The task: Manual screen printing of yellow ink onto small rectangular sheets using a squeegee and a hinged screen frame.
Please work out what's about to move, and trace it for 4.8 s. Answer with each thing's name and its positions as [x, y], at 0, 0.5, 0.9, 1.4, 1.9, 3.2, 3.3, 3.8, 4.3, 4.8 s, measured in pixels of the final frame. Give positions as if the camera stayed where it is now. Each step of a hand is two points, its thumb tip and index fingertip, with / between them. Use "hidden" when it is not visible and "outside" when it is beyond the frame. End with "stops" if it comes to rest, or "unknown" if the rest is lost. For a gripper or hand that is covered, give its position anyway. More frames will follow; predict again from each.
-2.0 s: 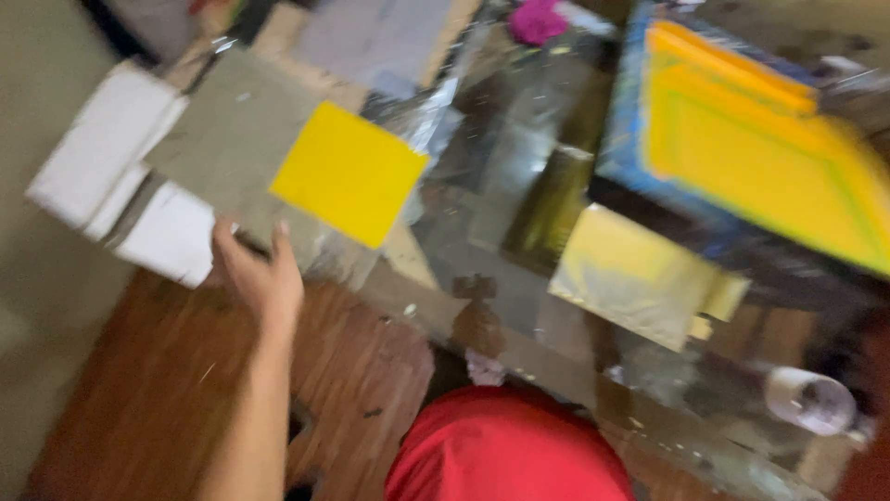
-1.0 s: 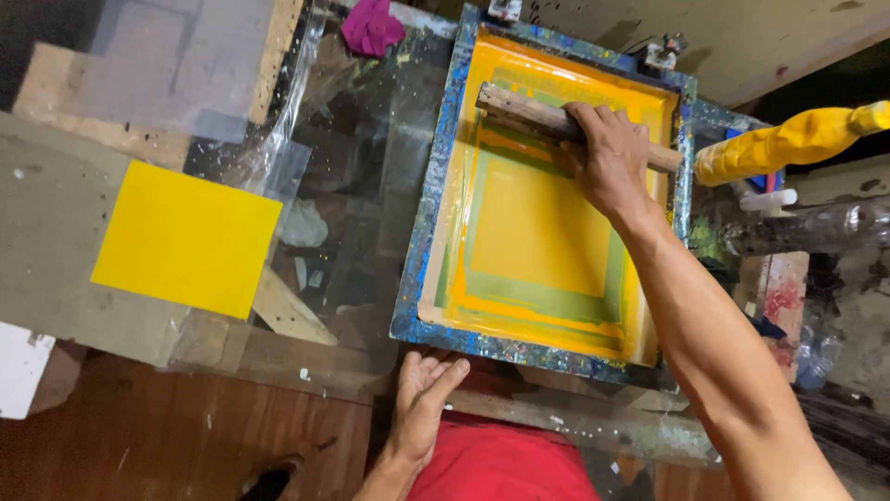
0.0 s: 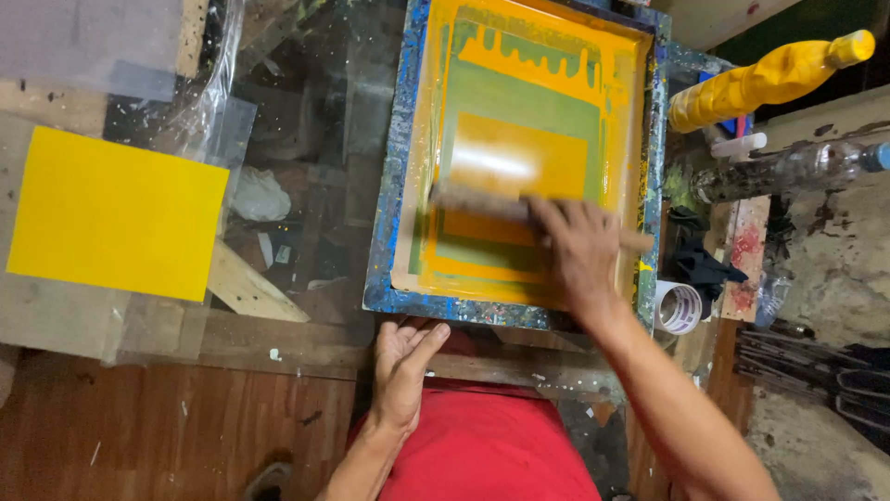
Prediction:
wooden squeegee: [535, 220] [540, 155] [524, 246] [532, 173] [542, 93] outside outside outside [648, 93] [621, 249]
blue hinged screen frame with yellow ink: [520, 160] [517, 161] [520, 160] [519, 156] [524, 159] [712, 70] [716, 75] [669, 75] [570, 110] [557, 159]
clear plastic sheet with yellow print: hidden hidden hidden hidden hidden [521, 207] [522, 209] [495, 210] [214, 224] [186, 226]
left hand: [442, 329]/[419, 324] [421, 313]/[413, 325] [422, 311]/[401, 327] [424, 312]/[413, 313] [430, 322]/[415, 307] [447, 276]/[441, 268] [447, 273]/[445, 268] [403, 258]/[400, 253] [60, 312]/[42, 308] [460, 354]/[436, 324]
right hand: [546, 236]/[528, 195] [541, 173]/[528, 139] [531, 274]/[508, 220] [530, 206]/[518, 144] [538, 122]/[536, 59] outside outside [857, 69]/outside [685, 225]/[685, 199] [627, 264]/[641, 226]

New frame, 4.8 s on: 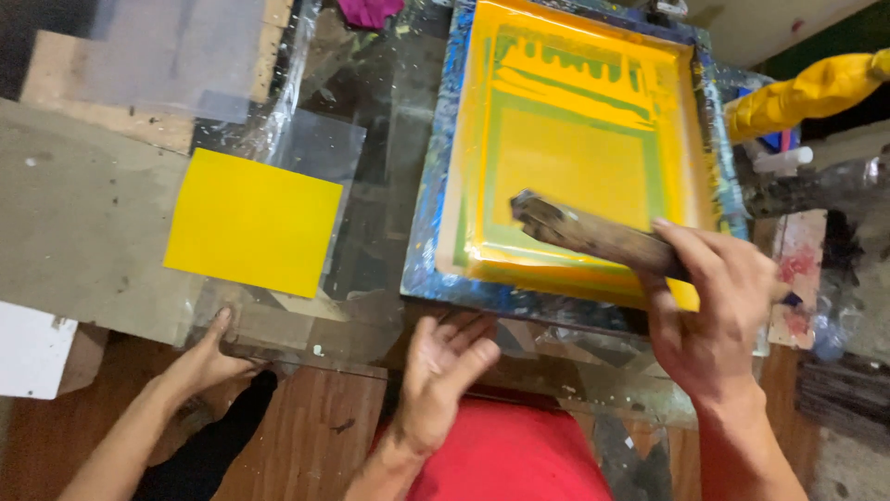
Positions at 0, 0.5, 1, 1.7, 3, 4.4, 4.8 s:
wooden squeegee: [642, 250] [576, 264] [585, 78] [559, 260] [588, 144] hidden hidden
blue hinged screen frame with yellow ink: [581, 167] [564, 172] [559, 165] [553, 172] [558, 158] [669, 54] [646, 76]
left hand: [486, 348]/[465, 320] [478, 337]/[452, 330] [476, 333]/[457, 315] [456, 314]/[449, 312] [470, 322]/[449, 320] [490, 269]/[485, 263] [494, 266]/[492, 263]
right hand: [648, 266]/[661, 229] [578, 274]/[562, 234] [571, 104]/[574, 63] [566, 290]/[545, 233] [584, 154]/[587, 132] outside unknown

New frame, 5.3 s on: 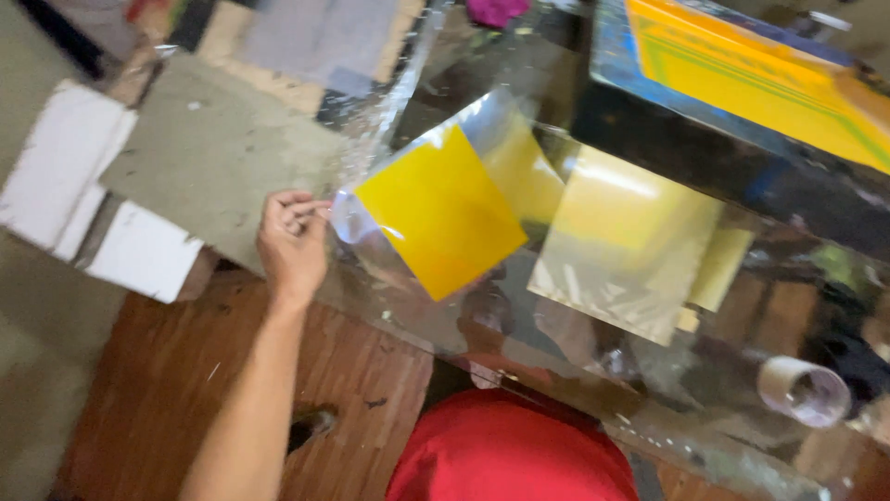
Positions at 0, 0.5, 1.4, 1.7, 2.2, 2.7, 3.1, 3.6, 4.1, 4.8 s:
wooden squeegee: hidden [838, 205] [718, 89] [691, 167] [650, 323] [678, 184] [663, 227] [641, 269] [673, 164] [745, 289]
blue hinged screen frame with yellow ink: [753, 136] [718, 157] [663, 197] [663, 196] [668, 193] [656, 194] [653, 197] [653, 191] [652, 195] [697, 160]
clear plastic sheet with yellow print: [442, 212] [329, 204] stops
left hand: [325, 214]/[309, 198] [301, 263]/[263, 242] [540, 343]/[510, 336] [542, 342]/[503, 341] [546, 343]/[518, 333] [544, 338]/[514, 333] [529, 316]/[517, 320] [531, 316]/[509, 327] [532, 317]/[520, 307] [587, 347]/[563, 304]

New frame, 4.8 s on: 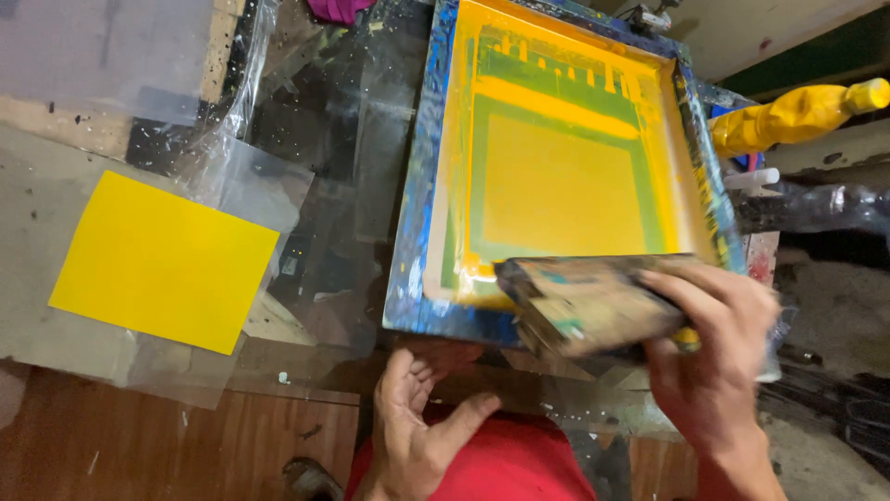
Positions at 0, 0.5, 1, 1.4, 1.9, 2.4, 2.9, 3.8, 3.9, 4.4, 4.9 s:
wooden squeegee: [626, 299] outside outside outside [793, 194] [691, 239] [592, 180] [556, 316] [554, 332] [560, 169] [548, 271]
blue hinged screen frame with yellow ink: [563, 174] [693, 119] [698, 102] [682, 109] [622, 141] [580, 163] [553, 196] [547, 194] [548, 194] [543, 195] [537, 194]
clear plastic sheet with yellow print: hidden [531, 233] [538, 230] [552, 245] [240, 236] [6, 434] [6, 434] hidden hidden hidden hidden
left hand: [493, 395]/[462, 344] [470, 327]/[429, 287] [457, 294]/[455, 289] [465, 297]/[462, 290] [103, 312]/[89, 304] [332, 390]/[292, 340] [450, 367]/[411, 379] [453, 362]/[418, 372] [456, 362]/[434, 351] [453, 357]/[423, 366] [435, 341]/[416, 353]
right hand: [665, 315]/[653, 275] outside outside outside unknown

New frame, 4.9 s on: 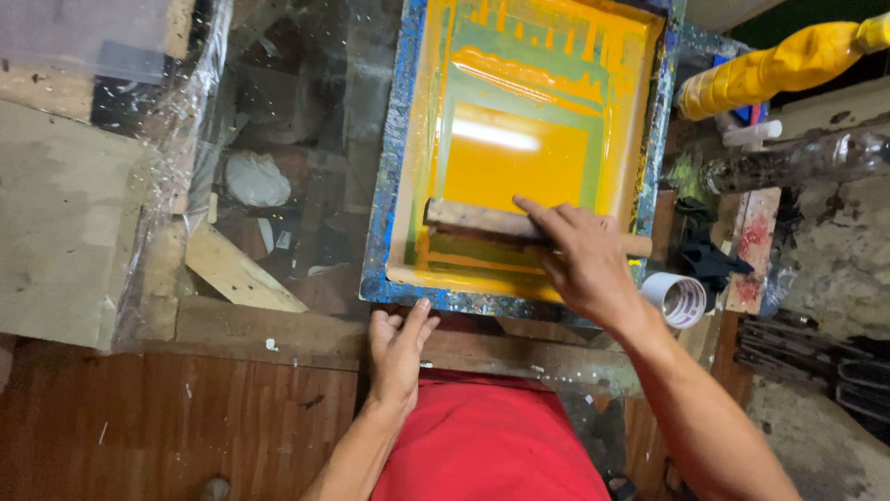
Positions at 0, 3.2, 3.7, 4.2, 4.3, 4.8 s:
wooden squeegee: [535, 230] hidden hidden [714, 155] [676, 235] [577, 73]
blue hinged screen frame with yellow ink: [526, 150] [666, 32] [620, 60] [571, 91] [560, 108] [538, 134]
clear plastic sheet with yellow print: hidden [516, 169] [201, 191] [86, 215] stops
left hand: [422, 304]/[403, 317] [439, 250]/[440, 242] [23, 267]/outside [130, 323]/[39, 308] [354, 341]/[301, 278] [445, 325]/[421, 310]
right hand: [539, 255]/[521, 201] [864, 70]/outside unknown

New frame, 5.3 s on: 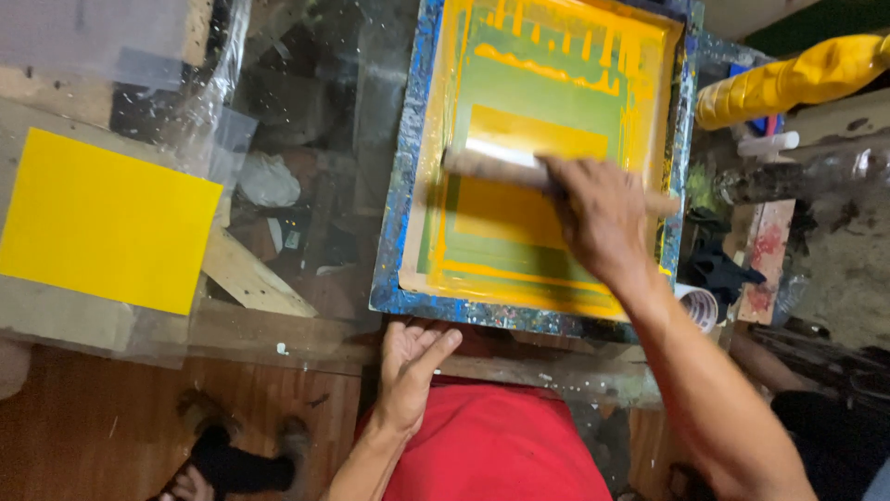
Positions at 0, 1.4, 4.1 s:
wooden squeegee: [556, 184] [545, 201] hidden
blue hinged screen frame with yellow ink: [542, 160] [534, 162] [662, 44]
left hand: [454, 336]/[426, 325] [434, 311]/[420, 311] [462, 269]/[460, 272]
right hand: [551, 193]/[540, 162] [554, 224]/[532, 172] outside

